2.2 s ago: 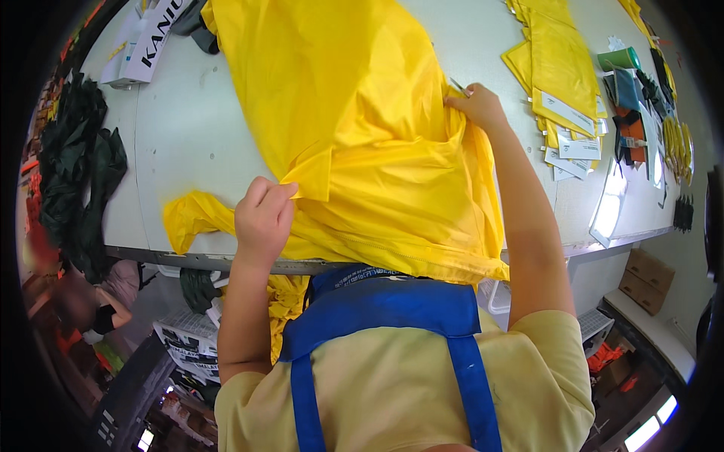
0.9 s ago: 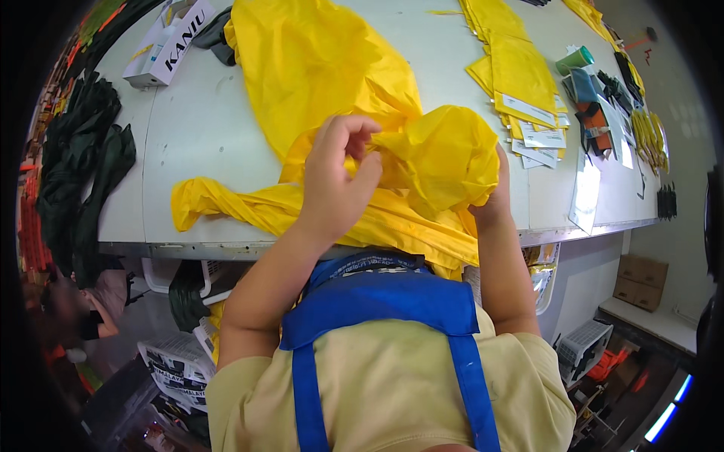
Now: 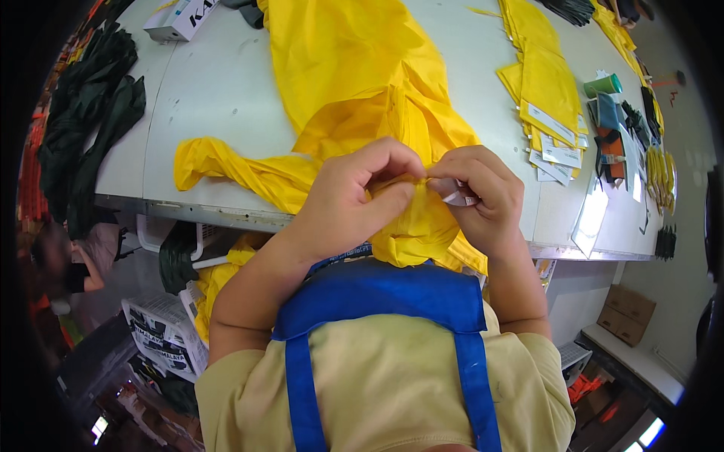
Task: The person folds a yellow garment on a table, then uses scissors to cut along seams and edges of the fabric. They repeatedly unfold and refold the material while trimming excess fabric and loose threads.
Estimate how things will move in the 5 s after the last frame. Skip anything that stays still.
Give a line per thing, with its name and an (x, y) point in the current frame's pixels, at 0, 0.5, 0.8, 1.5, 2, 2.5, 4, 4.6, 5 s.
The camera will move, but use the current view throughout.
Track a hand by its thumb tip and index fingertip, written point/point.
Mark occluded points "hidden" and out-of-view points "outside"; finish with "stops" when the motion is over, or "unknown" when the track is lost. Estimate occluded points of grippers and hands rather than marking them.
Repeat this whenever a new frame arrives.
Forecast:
small metal thread snips: (460, 197) (467, 174) (448, 184) (445, 186) (493, 138) (508, 134) (486, 147) (503, 145) (502, 154)
left hand: (402, 194)/(414, 169) (409, 198)/(417, 164) (416, 199)/(424, 165) (415, 201)/(422, 168) (416, 204)/(424, 151) (410, 199)/(415, 171) (408, 179)/(392, 151) (435, 195)/(446, 173) (429, 182)/(455, 163)
right hand: (441, 189)/(439, 172) (459, 189)/(473, 161) (446, 196)/(456, 170) (447, 196)/(457, 172) (465, 151)/(456, 136) (488, 148)/(477, 129) (458, 176)/(459, 180) (475, 168)/(476, 168) (500, 162)/(492, 158)

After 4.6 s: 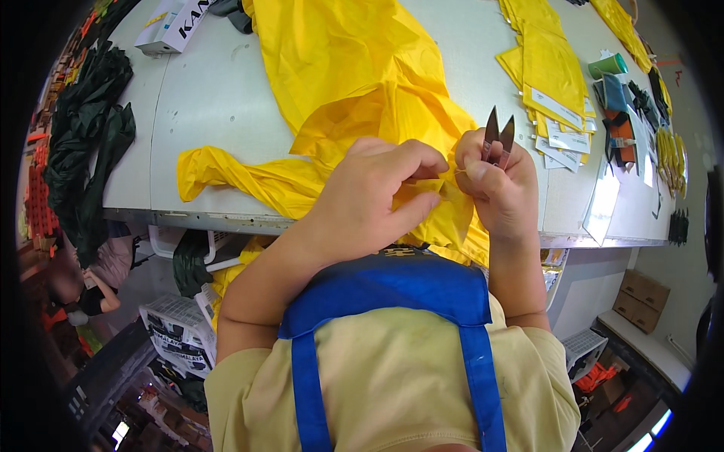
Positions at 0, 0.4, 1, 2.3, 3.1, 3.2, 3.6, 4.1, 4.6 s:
yellow raincoat: (368, 113) (370, 119) (371, 121) (360, 106) (356, 70) stops
small metal thread snips: (497, 141) (495, 151) (484, 172) (482, 180) (348, 106) (317, 117) (289, 127) hidden hidden
dark green garment: (104, 164) (104, 164) (104, 164) (104, 164) (104, 164) (104, 164) (104, 164) (104, 164) (89, 193)
left hand: (425, 199)/(436, 175) (417, 185)/(444, 164) (416, 188)/(456, 175) (427, 178)/(447, 130) (287, 190)/(290, 184) (263, 192)/(268, 185) (174, 201)/(173, 195) (82, 204)/(75, 213) (63, 202)/(62, 200)
right hand: (466, 167)/(468, 167) (492, 161)/(485, 155) (465, 191)/(477, 166) (473, 192)/(467, 169) (347, 115)/(339, 115) (317, 126)/(311, 127) (287, 135)/(290, 137) (294, 140)/(296, 140) (280, 144)/(289, 144)

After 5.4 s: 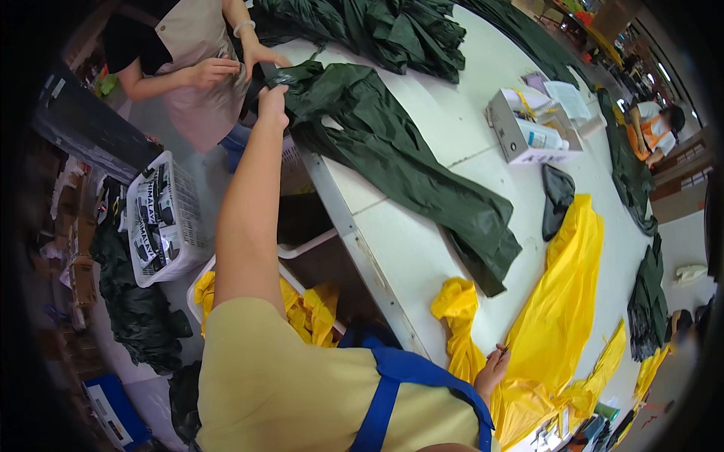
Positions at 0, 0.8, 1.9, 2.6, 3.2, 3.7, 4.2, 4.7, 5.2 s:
yellow raincoat: (543, 333) (532, 365) (587, 325) (511, 361) (533, 325) (518, 331) (505, 348) (494, 342) (504, 355)
small metal thread snips: (502, 351) hidden hidden hidden hidden (521, 418) (511, 427) (514, 392) (519, 421)
dark green garment: (402, 158) (368, 120) stops
left hand: (288, 85)/(283, 81) (458, 324)/(458, 303) (639, 253)/(650, 231) (431, 359)/(434, 348) (639, 309)/(659, 282) (483, 333)/(481, 327) (390, 230)/(396, 208) (496, 375)/(504, 360) (505, 395)/(516, 374)
right hand: (499, 351)/(498, 348) (498, 444)/(504, 439) unknown

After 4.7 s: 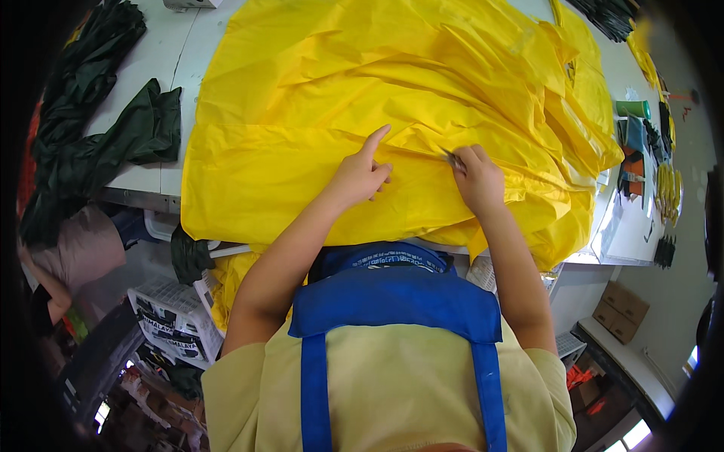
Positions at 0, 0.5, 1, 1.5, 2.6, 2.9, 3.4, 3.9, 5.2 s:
yellow raincoat: (396, 124) (411, 134) (412, 144) (429, 147) (403, 128) (402, 125) (436, 100) (400, 99) (345, 129)
small metal thread snips: (455, 160) (474, 203) (442, 153) (537, 179) (408, 183) (424, 170) (434, 170) hidden (408, 147)
left hand: (389, 166)/(388, 139) (396, 187)/(374, 152) (402, 203)/(382, 164) (383, 169)/(368, 140) (383, 190)/(368, 170) (391, 186)/(382, 174) (398, 177)/(392, 175) (399, 195)/(391, 194) (369, 129)/(365, 121)
right hand: (456, 173)/(454, 159) (456, 208)/(459, 182) (433, 166)/(430, 170) (515, 180)/(517, 176) (406, 190)/(409, 174) (414, 182)/(417, 175) (434, 157)/(431, 155) (543, 44)/(549, 45) (400, 154)/(395, 145)

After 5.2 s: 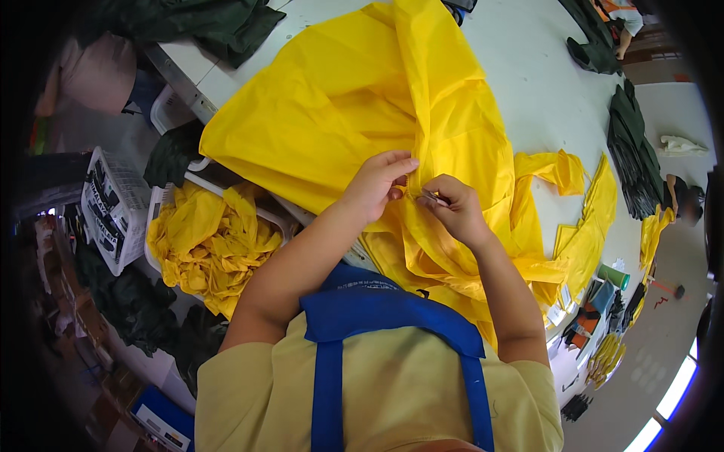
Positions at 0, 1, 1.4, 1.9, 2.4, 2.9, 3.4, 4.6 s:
yellow raincoat: (396, 153) (411, 166) (405, 162) (391, 154) (388, 139) (456, 216) (461, 234) (448, 226)
small metal thread snips: (434, 200) (528, 134) (451, 182) (441, 198) (513, 189) (551, 274) hidden (535, 322)
left hand: (415, 166)/(414, 158) (416, 214)/(412, 204) (417, 200)/(415, 196) (422, 216)/(418, 211) (431, 213)/(411, 209) (390, 143)/(395, 145) (321, 83)/(338, 68) (333, 129)/(344, 105)
right hand: (425, 201)/(426, 192) (516, 149)/(508, 148) (442, 199)/(445, 188) (435, 205)/(439, 192) (514, 203)/(515, 191) (537, 275)/(545, 268) (551, 297)/(558, 292) (520, 361)/(521, 358)

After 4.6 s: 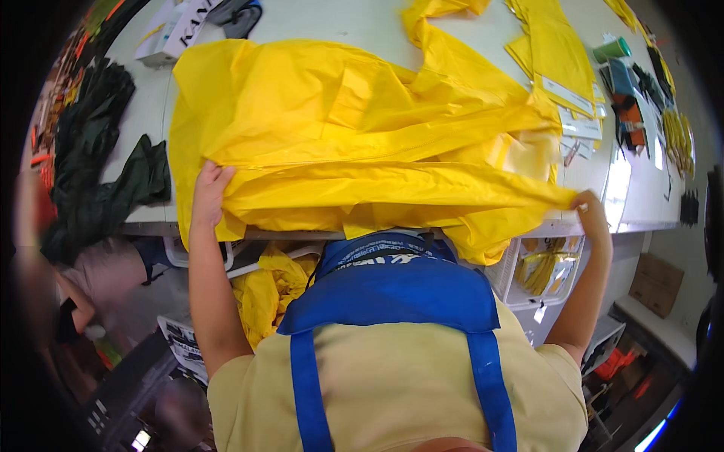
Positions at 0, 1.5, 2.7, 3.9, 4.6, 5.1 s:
yellow raincoat: (362, 147) (376, 152) (376, 140) (371, 152) (352, 147) (344, 144)
left hand: (231, 170)/(228, 148) (195, 171)/(188, 170) (425, 162)/(426, 156) (420, 175)/(416, 172) (334, 162)/(332, 159) (340, 157)/(332, 155)
right hand: (584, 206)/(583, 201) (522, 171)/(521, 174) (503, 160)/(502, 160) (515, 155)/(524, 152) (428, 156)/(431, 152) (430, 159)/(438, 155)

